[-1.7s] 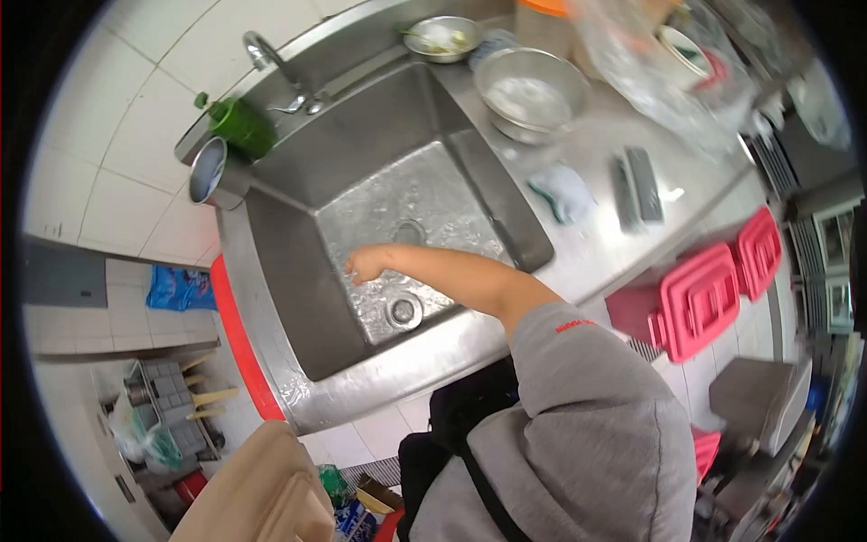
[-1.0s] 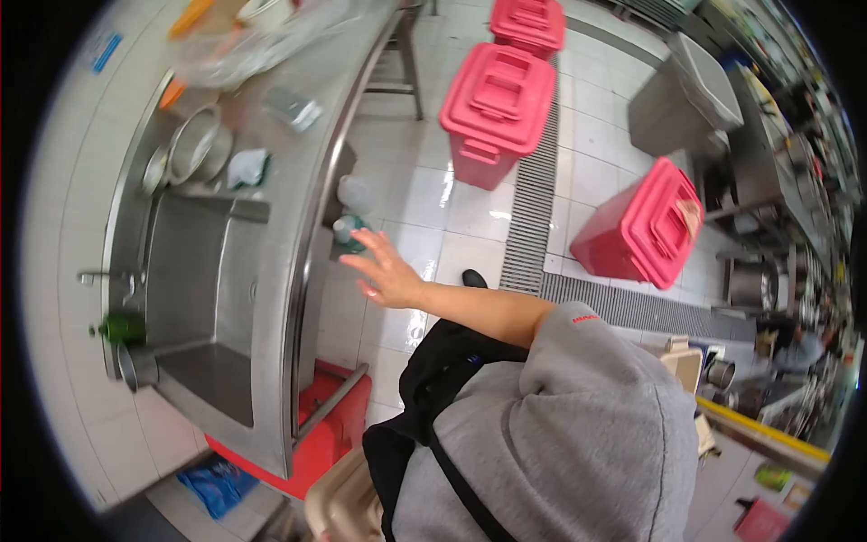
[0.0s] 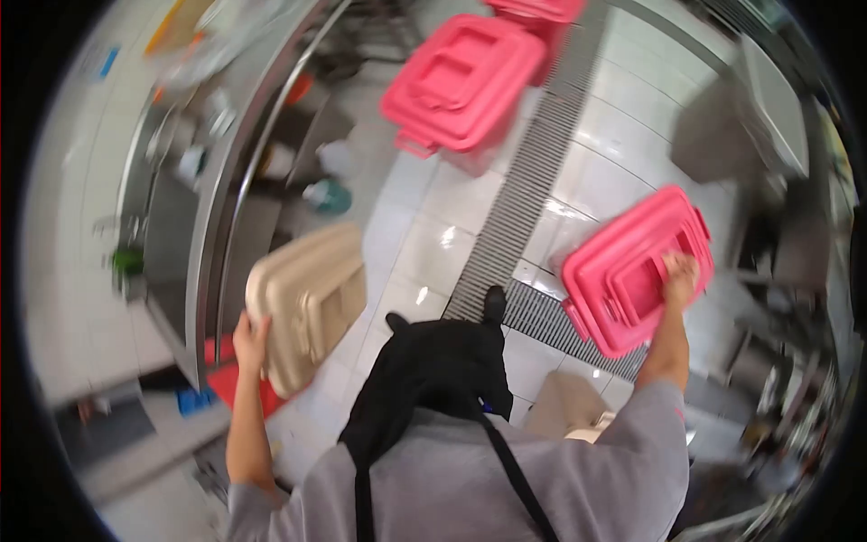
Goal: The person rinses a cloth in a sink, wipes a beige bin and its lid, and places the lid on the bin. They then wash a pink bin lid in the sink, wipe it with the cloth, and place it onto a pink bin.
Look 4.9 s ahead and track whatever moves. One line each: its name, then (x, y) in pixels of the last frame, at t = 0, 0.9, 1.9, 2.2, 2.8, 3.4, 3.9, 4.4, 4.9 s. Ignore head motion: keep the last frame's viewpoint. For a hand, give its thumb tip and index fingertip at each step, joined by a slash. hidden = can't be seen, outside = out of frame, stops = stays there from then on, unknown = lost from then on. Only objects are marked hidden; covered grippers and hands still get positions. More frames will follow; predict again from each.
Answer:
beige plastic bin lid: (312, 309) (264, 352) (150, 434) (166, 426) (215, 377) (212, 371) stops
pink cloth: (676, 267) (330, 234) (134, 260) (141, 242) (135, 256) (149, 256) (162, 251) (133, 238) (141, 231)
left hand: (267, 313)/(258, 313) (205, 382)/(211, 390) (156, 466)/(161, 467) (165, 454)/(172, 457) (222, 421)/(226, 416) (183, 367)/(173, 368) (168, 324)/(158, 337) (146, 240)/(156, 232) (138, 221)/(143, 216)
right hand: (673, 258)/(674, 256) (348, 192)/(335, 213) (134, 254)/(135, 252) (140, 244)/(139, 239) (139, 252)/(141, 252) (144, 243)/(147, 235) (154, 238)/(158, 235) (121, 240)/(124, 238) (129, 224)/(131, 218)

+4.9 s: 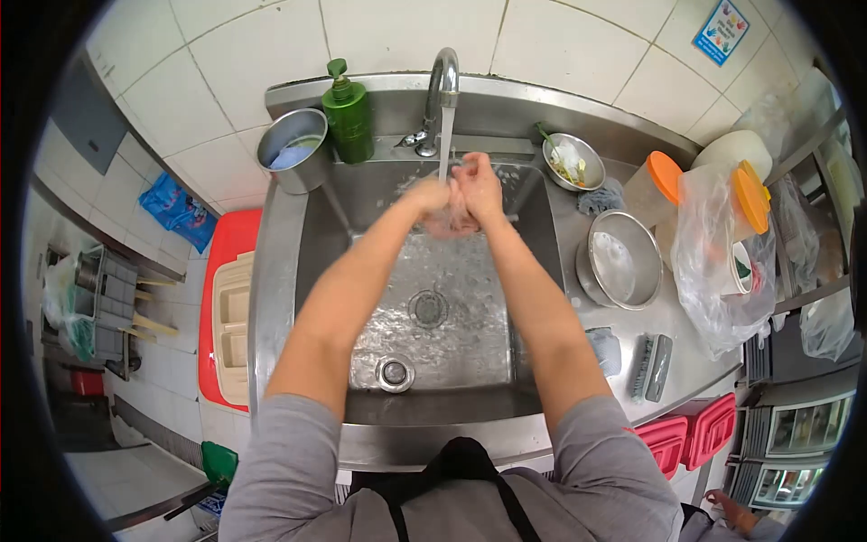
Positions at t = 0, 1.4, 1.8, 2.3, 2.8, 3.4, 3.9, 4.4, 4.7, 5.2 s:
beige plastic bin lid: (234, 328) (234, 328) (234, 328) (234, 328) (234, 328) (234, 328) (234, 328) (234, 328) (234, 328) (239, 346)
pink cloth: (450, 214) (417, 223) (425, 230) (430, 305) (422, 348) (436, 339) (288, 324) (161, 345) (168, 356) (248, 334)
left hand: (456, 178)/(462, 184) (406, 134)/(407, 145) (414, 195)/(417, 211) (411, 291)/(409, 273) (479, 366)/(475, 366) (482, 342)/(484, 341) (250, 299)/(240, 287) (153, 377)/(146, 364) (184, 367)/(171, 348) (215, 411)/(212, 406)
right hand: (451, 163)/(460, 162) (423, 195)/(421, 192) (418, 215)/(419, 211) (451, 271)/(437, 293) (391, 341)/(414, 342) (406, 338)/(424, 334) (273, 310)/(277, 303) (131, 308)/(138, 304) (151, 344)/(156, 344) (233, 293)/(239, 279)

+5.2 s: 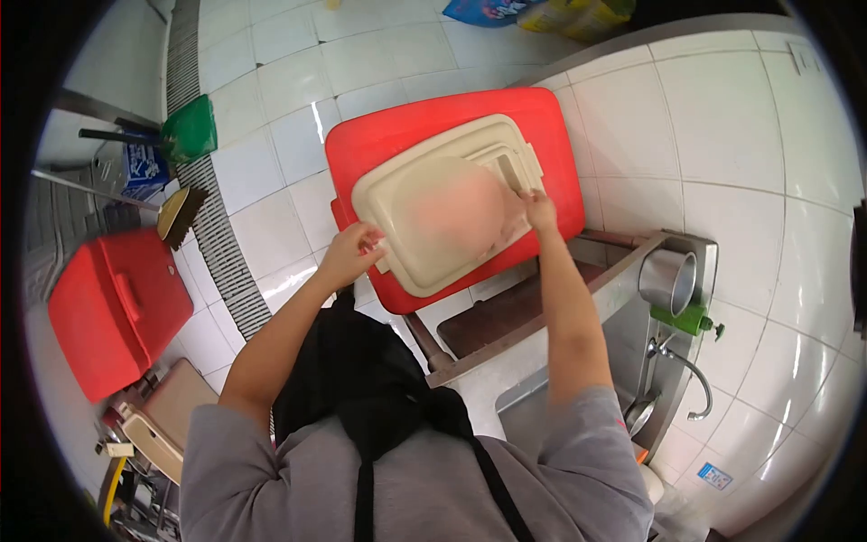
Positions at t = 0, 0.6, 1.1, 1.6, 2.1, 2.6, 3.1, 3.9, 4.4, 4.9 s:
beige plastic bin lid: (447, 203) (299, 249) (244, 526) outside outside outside outside outside outside outside
pink cloth: (463, 207) (369, 259) (238, 495) (187, 537) (200, 541) outside outside outside outside outside
left hand: (381, 250)/(377, 234) (293, 417)/(254, 382) outside outside outside outside outside outside outside outside
right hand: (518, 188)/(528, 185) (351, 232)/(371, 215) (261, 502)/(250, 484) outside/(186, 536) outside outside outside outside outside outside

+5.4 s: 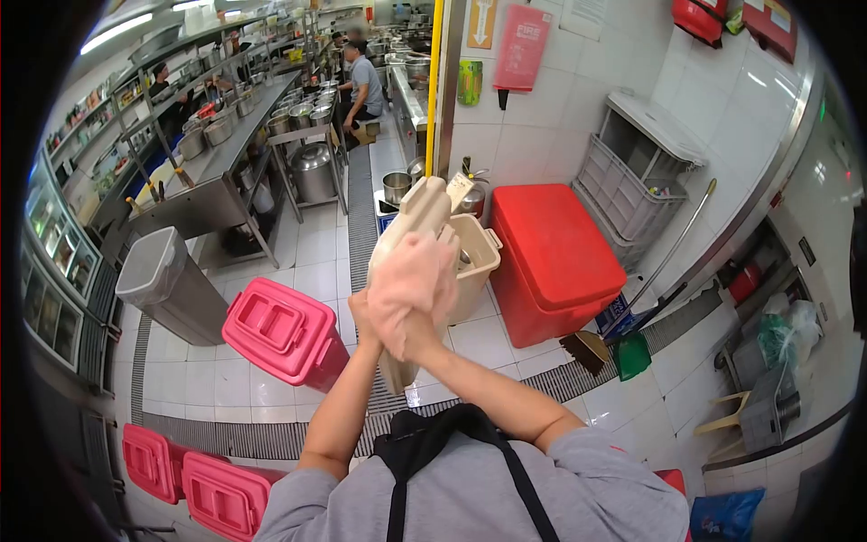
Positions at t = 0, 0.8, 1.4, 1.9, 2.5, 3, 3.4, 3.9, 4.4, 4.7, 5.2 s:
beige plastic bin lid: (413, 271) (453, 269) (472, 282) (418, 258) (424, 239) (429, 246) (450, 258) (440, 257) (443, 262) (448, 276) (437, 287)
pink cloth: (412, 282) (459, 219) (529, 211) (499, 234) (438, 283) (523, 260) (520, 269) (462, 299) (488, 297) (467, 263) (506, 196)
left hand: (398, 282)/(392, 292) (416, 278)/(407, 258) (416, 280)/(408, 290) (331, 261)/(335, 260) (345, 282)/(346, 275) (291, 292)/(312, 270) (341, 362)/(341, 332) (388, 265)/(386, 262) (386, 251)/(392, 249) (416, 266)/(417, 273) (418, 293)/(414, 294)
right hand: (392, 287)/(397, 261) (435, 219)/(438, 212) (520, 195)/(525, 192) (511, 233)/(506, 228) (424, 288)/(424, 278) (509, 264)/(509, 251) (505, 251)/(498, 239) (450, 287)/(454, 275) (467, 278)/(468, 275) (468, 251)/(476, 236) (486, 188)/(484, 176)

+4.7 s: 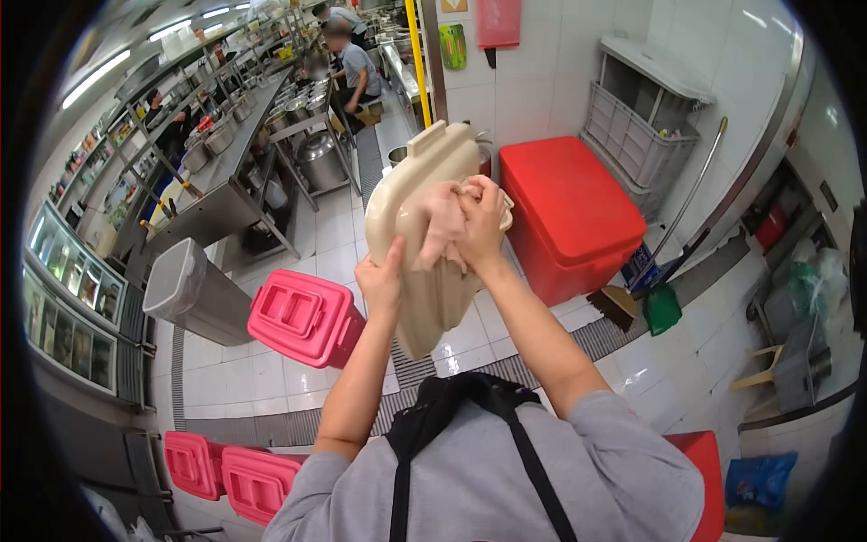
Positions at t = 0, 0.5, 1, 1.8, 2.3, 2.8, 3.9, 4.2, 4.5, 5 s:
beige plastic bin lid: (431, 237) (416, 249) (402, 244) (366, 195) (428, 234) (383, 232) (363, 215) (371, 222) (389, 228) (362, 185)
pink cloth: (447, 221) (489, 149) (482, 153) (420, 312) (362, 201) (366, 197) (424, 318) (396, 196) (383, 268) (383, 273)
left hand: (395, 231)/(399, 239) (396, 257)/(395, 259) (367, 239)/(373, 250) (334, 190)/(339, 184) (375, 211)/(375, 203) (347, 235)/(347, 224) (339, 244)/(341, 231) (353, 238)/(353, 226) (361, 246)/(356, 232) (352, 213)/(352, 198)
right hand: (446, 208)/(452, 192) (465, 144)/(464, 133) (454, 141)/(462, 133) (412, 333)/(422, 330) (332, 174)/(344, 121) (337, 192)/(335, 156) (408, 330)/(408, 321) (393, 195)/(393, 179) (347, 314)/(347, 246) (419, 332)/(402, 315)

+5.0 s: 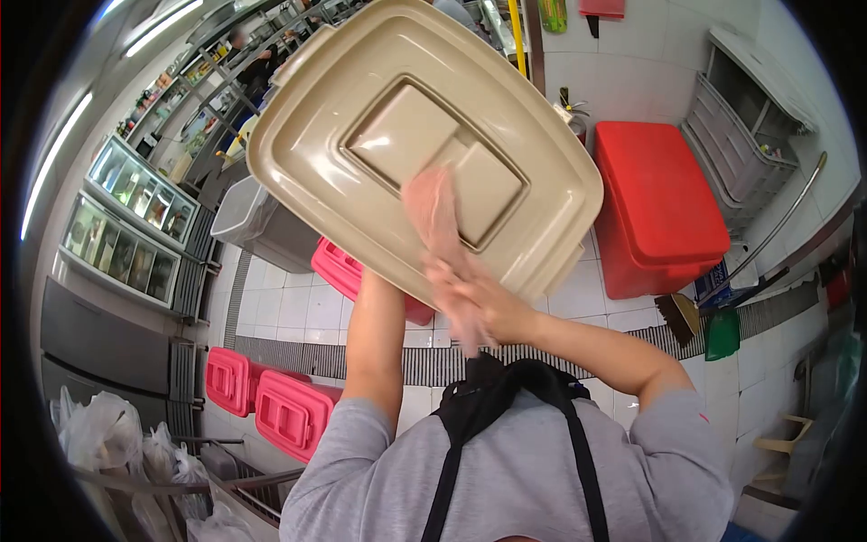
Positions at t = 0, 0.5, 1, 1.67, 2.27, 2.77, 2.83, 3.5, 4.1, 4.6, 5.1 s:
beige plastic bin lid: (427, 152) (465, 196) (459, 214) (462, 212) (474, 199) (382, 268) (373, 280) (425, 358) (445, 319) (475, 169) (540, 168)
pink cloth: (442, 244) (374, 180) (509, 136) (507, 116) (536, 88) (538, 300) (558, 277) (498, 230) (499, 159) (577, 156) (632, 267)
left hand: (411, 181)/(415, 163) (405, 193)/(400, 173) (425, 224)/(427, 209) (435, 233)/(439, 222) (435, 224)/(441, 218) (356, 293)/(363, 291) (349, 301)/(356, 300) (410, 359)/(413, 360) (428, 322)/(429, 329) (467, 164)/(456, 165) (566, 183)/(560, 171)
right hand: (466, 312)/(452, 291) (387, 177)/(381, 148) (489, 115)/(526, 97) (504, 144)/(499, 108) (539, 95)/(551, 79) (550, 264)/(545, 265) (564, 249)/(559, 250) (495, 231)/(495, 221) (496, 151)/(499, 153) (581, 149)/(583, 150) (629, 262)/(634, 270)

